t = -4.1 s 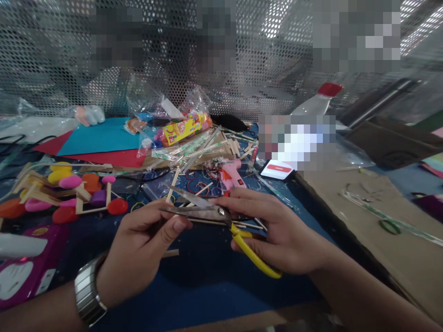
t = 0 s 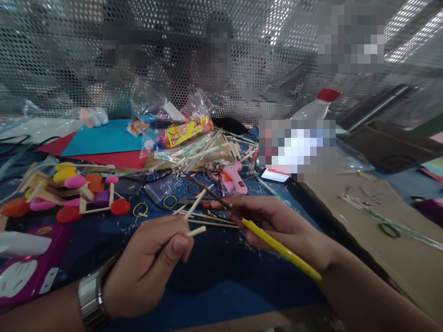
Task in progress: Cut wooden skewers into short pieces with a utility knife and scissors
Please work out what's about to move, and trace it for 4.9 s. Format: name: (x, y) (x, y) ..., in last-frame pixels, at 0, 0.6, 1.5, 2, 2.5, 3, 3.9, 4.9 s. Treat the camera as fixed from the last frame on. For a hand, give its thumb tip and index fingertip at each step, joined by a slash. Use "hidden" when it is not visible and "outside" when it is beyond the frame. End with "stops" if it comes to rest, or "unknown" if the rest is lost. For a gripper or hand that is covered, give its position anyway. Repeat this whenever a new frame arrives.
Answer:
scissors with yellow and red handles: (237, 214) (240, 214) (244, 214) (237, 214) (230, 227) (230, 228) (229, 228) (234, 220)
short wooden skewer piece: (195, 232) (194, 230) (195, 226) (199, 220) (203, 244) (205, 248) (207, 250) (196, 230)
long wooden skewer: (194, 206) (195, 206) (197, 206) (182, 208) (183, 227) (184, 229) (189, 221) (186, 217)
left hand: (190, 234)/(181, 264) (190, 232)/(180, 265) (190, 228)/(181, 264) (193, 225)/(188, 252) (195, 243)/(180, 275) (195, 248)/(177, 276) (197, 250)/(181, 280) (195, 232)/(211, 229)
right hand: (238, 236)/(214, 207) (244, 237)/(217, 205) (246, 236)/(218, 210) (235, 232)/(215, 209) (233, 249)/(211, 222) (233, 252)/(210, 224) (233, 249)/(208, 221) (237, 238)/(214, 205)

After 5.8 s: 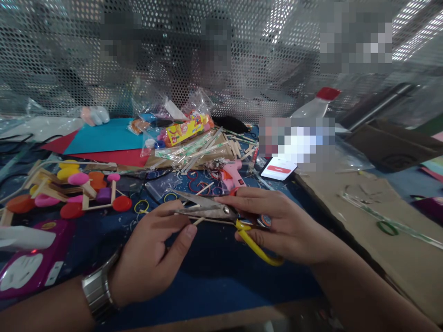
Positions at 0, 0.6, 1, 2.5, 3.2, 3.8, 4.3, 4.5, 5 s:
scissors with yellow and red handles: (232, 215) (230, 209) (228, 210) (233, 188) (288, 218) (291, 219) (294, 223) stops
short wooden skewer piece: (197, 221) (197, 218) (199, 221) (179, 196) (180, 191) (178, 215) (164, 233) (166, 226) (157, 206)
long wooden skewer: (180, 212) (181, 207) (183, 207) (166, 198) (159, 208) (158, 193) (150, 209) (150, 205) (144, 186)
left hand: (195, 223)/(194, 244) (193, 219)/(180, 247) (192, 223)/(175, 251) (177, 198)/(169, 228) (183, 203)/(185, 212) (174, 225)/(171, 225) (160, 233)/(153, 238) (157, 227)/(153, 231) (145, 205)/(139, 215)
right hand: (235, 227)/(212, 201) (232, 224)/(210, 198) (229, 224)/(210, 200) (232, 201)/(227, 194) (307, 230)/(287, 217) (306, 231)/(297, 217) (307, 228)/(295, 217) (270, 239)/(257, 234) (187, 241)/(181, 219)

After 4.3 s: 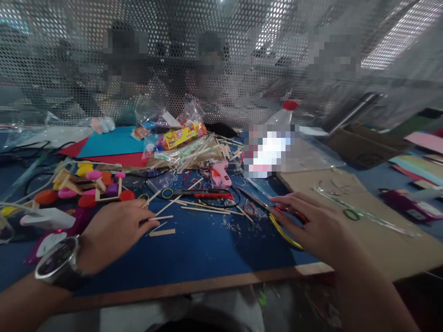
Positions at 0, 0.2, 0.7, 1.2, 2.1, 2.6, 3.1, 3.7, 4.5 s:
short wooden skewer piece: (163, 218) (164, 213) (157, 197) (169, 212) (167, 212) stops
long wooden skewer: (151, 198) (151, 196) (147, 181) (158, 192) (149, 191) (150, 191) (149, 191) (146, 190) (155, 208)
flat wooden craft stick piece: (163, 232) (163, 232) (163, 232) (163, 232) (163, 232) (163, 232) (163, 232) (163, 232) (165, 250)
left hand: (159, 215)/(153, 222) (157, 212)/(153, 218) (147, 196)/(142, 205) (158, 211)/(159, 212) (153, 212)/(157, 213) (154, 213)/(159, 213) (152, 212)/(155, 213) (152, 209)/(153, 212) (143, 232)/(146, 237)
right hand: (272, 208)/(266, 202) (242, 217)/(235, 215) (181, 223)/(176, 207) (180, 213)/(179, 215) (180, 210)/(174, 208) (177, 212)/(174, 212) (177, 210)/(174, 212) (177, 210)/(175, 211) (171, 241)/(172, 241)

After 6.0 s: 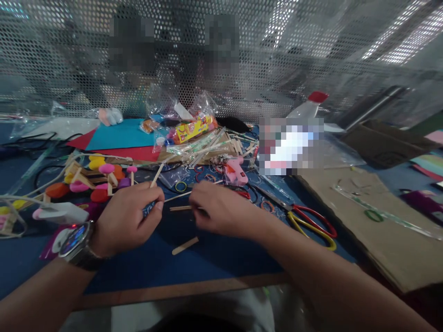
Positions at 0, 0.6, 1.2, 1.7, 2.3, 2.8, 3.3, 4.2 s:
long wooden skewer: (155, 180) (184, 221) (194, 219) (192, 229) (195, 230) (182, 236) (179, 237) (177, 239)
left hand: (161, 201)/(159, 210) (173, 243)/(165, 249) (166, 234)/(176, 230) (173, 235)/(163, 245) (176, 241)/(178, 235) (169, 236)/(172, 238) (167, 232)/(170, 240) (167, 236)/(171, 245)
right hand: (197, 205)/(197, 206) (191, 221)/(186, 221) (218, 207)/(216, 212) (210, 224)/(209, 227) (213, 233)/(202, 230) (197, 242)/(190, 244) (198, 240)/(188, 246) (197, 240)/(182, 247)

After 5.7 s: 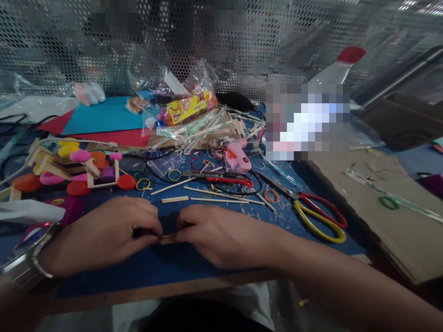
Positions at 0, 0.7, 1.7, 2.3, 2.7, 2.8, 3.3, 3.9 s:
flat wooden craft stick piece: (169, 242) (168, 242) (169, 243) (168, 244) (168, 244) (168, 244) (168, 244) (173, 250)
left hand: (156, 236)/(160, 244) (153, 236)/(156, 246) (153, 236)/(159, 246) (154, 232)/(154, 237) (155, 233)/(153, 236) (154, 233)/(153, 237) (153, 239)/(160, 244) (169, 278)/(172, 248)
right hand: (191, 240)/(169, 248) (190, 242)/(170, 246) (185, 241)/(175, 247) stops

